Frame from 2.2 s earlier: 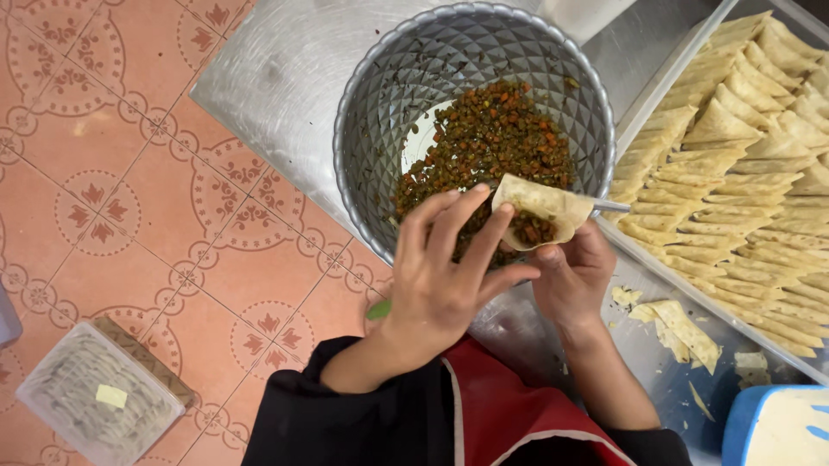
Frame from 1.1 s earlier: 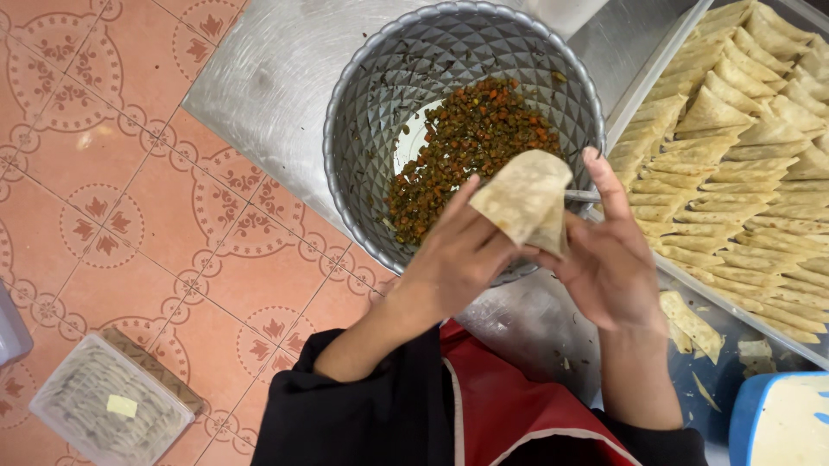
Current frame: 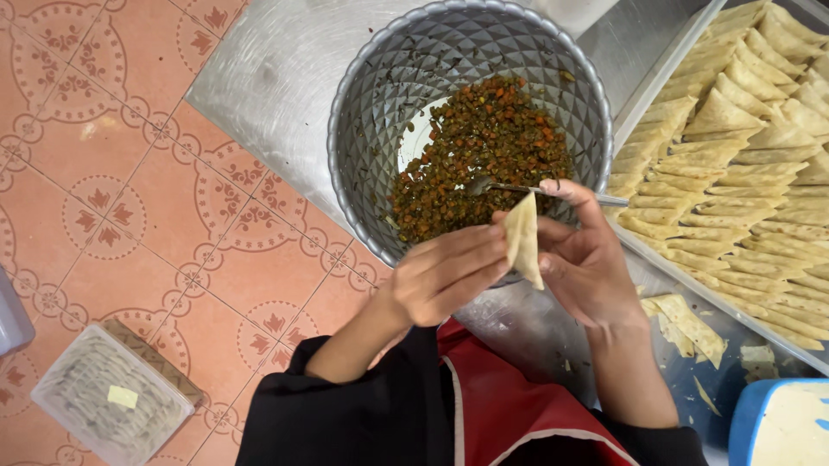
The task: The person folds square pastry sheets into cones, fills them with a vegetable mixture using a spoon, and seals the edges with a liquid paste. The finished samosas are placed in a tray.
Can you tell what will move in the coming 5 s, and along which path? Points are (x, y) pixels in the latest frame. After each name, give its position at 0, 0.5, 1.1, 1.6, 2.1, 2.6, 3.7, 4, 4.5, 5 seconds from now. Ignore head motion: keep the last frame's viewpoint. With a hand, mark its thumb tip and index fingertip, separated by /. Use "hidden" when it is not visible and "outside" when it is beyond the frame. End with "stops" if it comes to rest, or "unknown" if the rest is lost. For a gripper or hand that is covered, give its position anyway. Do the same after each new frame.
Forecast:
folded triangular samosa: (523, 238) (536, 211) (570, 281) (723, 404) (727, 397) (747, 438) (744, 418) (764, 427) (752, 438) outside
left hand: (507, 267)/(507, 253) (510, 232)/(505, 207) (578, 266)/(573, 243) (706, 416)/(734, 391) (710, 412)/(736, 376) (731, 448)/(753, 404) (731, 436)/(753, 399) (746, 437)/(775, 403) (750, 430)/(783, 422) outside
right hand: (533, 254)/(552, 189) (542, 243)/(601, 206) (581, 309)/(637, 279) (748, 424)/(799, 428) outside outside/(783, 438) outside outside (740, 454)/(798, 452) outside/(766, 440)

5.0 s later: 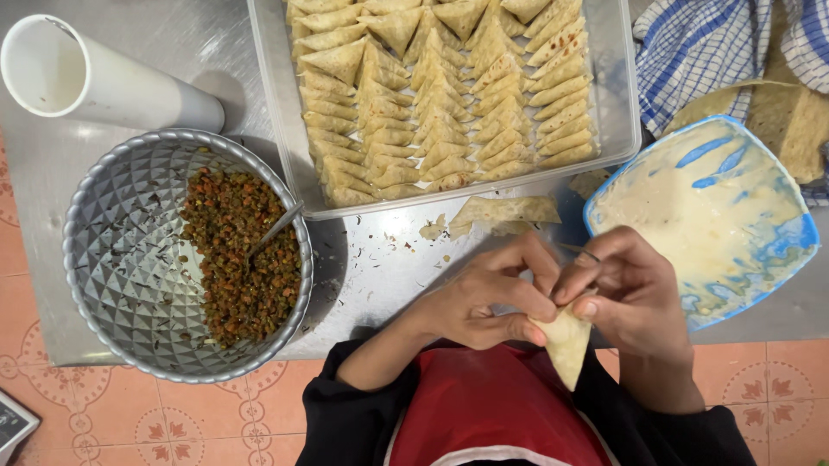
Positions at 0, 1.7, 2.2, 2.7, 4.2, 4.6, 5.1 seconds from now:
folded triangular samosa: (566, 339) (335, 79) hidden hidden hidden hidden hidden
blue and white checked cloth: (738, 58) (738, 58) (738, 58) outside (743, 66) (722, 58) (713, 60)
thin stack of pastry strips: hidden hidden hidden hidden (806, 104) (792, 106) (815, 85)
left hand: (542, 351)/(552, 324) (323, 72)/(315, 61) (343, 62)/(351, 51) (775, 167)/(743, 155) (775, 191)/(781, 111) (754, 174)/(777, 109) (777, 131)/(777, 111)
right hand: (579, 304)/(587, 257) (639, 270)/(654, 259) unknown

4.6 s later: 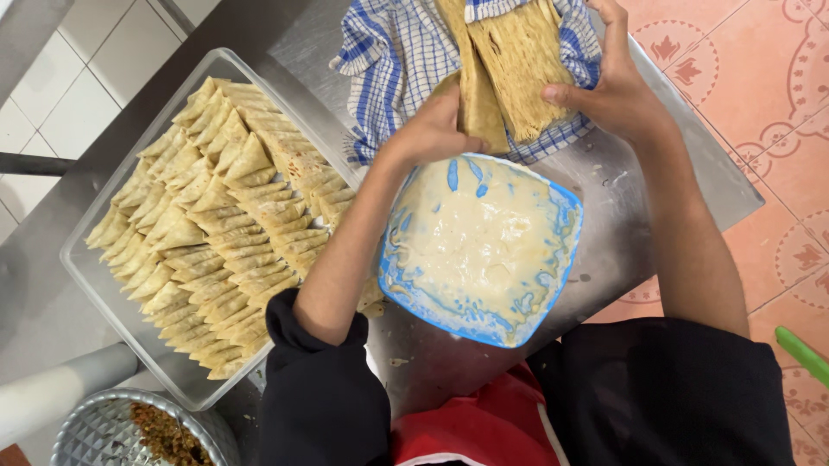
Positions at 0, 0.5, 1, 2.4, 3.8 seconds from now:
thin stack of pastry strips: (477, 84) (466, 67) (409, 80) outside (340, 383)
left hand: (491, 151)/(479, 86) (472, 116)/(466, 98) (402, 114)/(397, 83) outside (345, 405)/(348, 397)
right hand: (542, 96)/(586, 5) (593, 9)/outside (498, 110)/(488, 98) (378, 385)/(347, 346) (407, 359)/(403, 310)

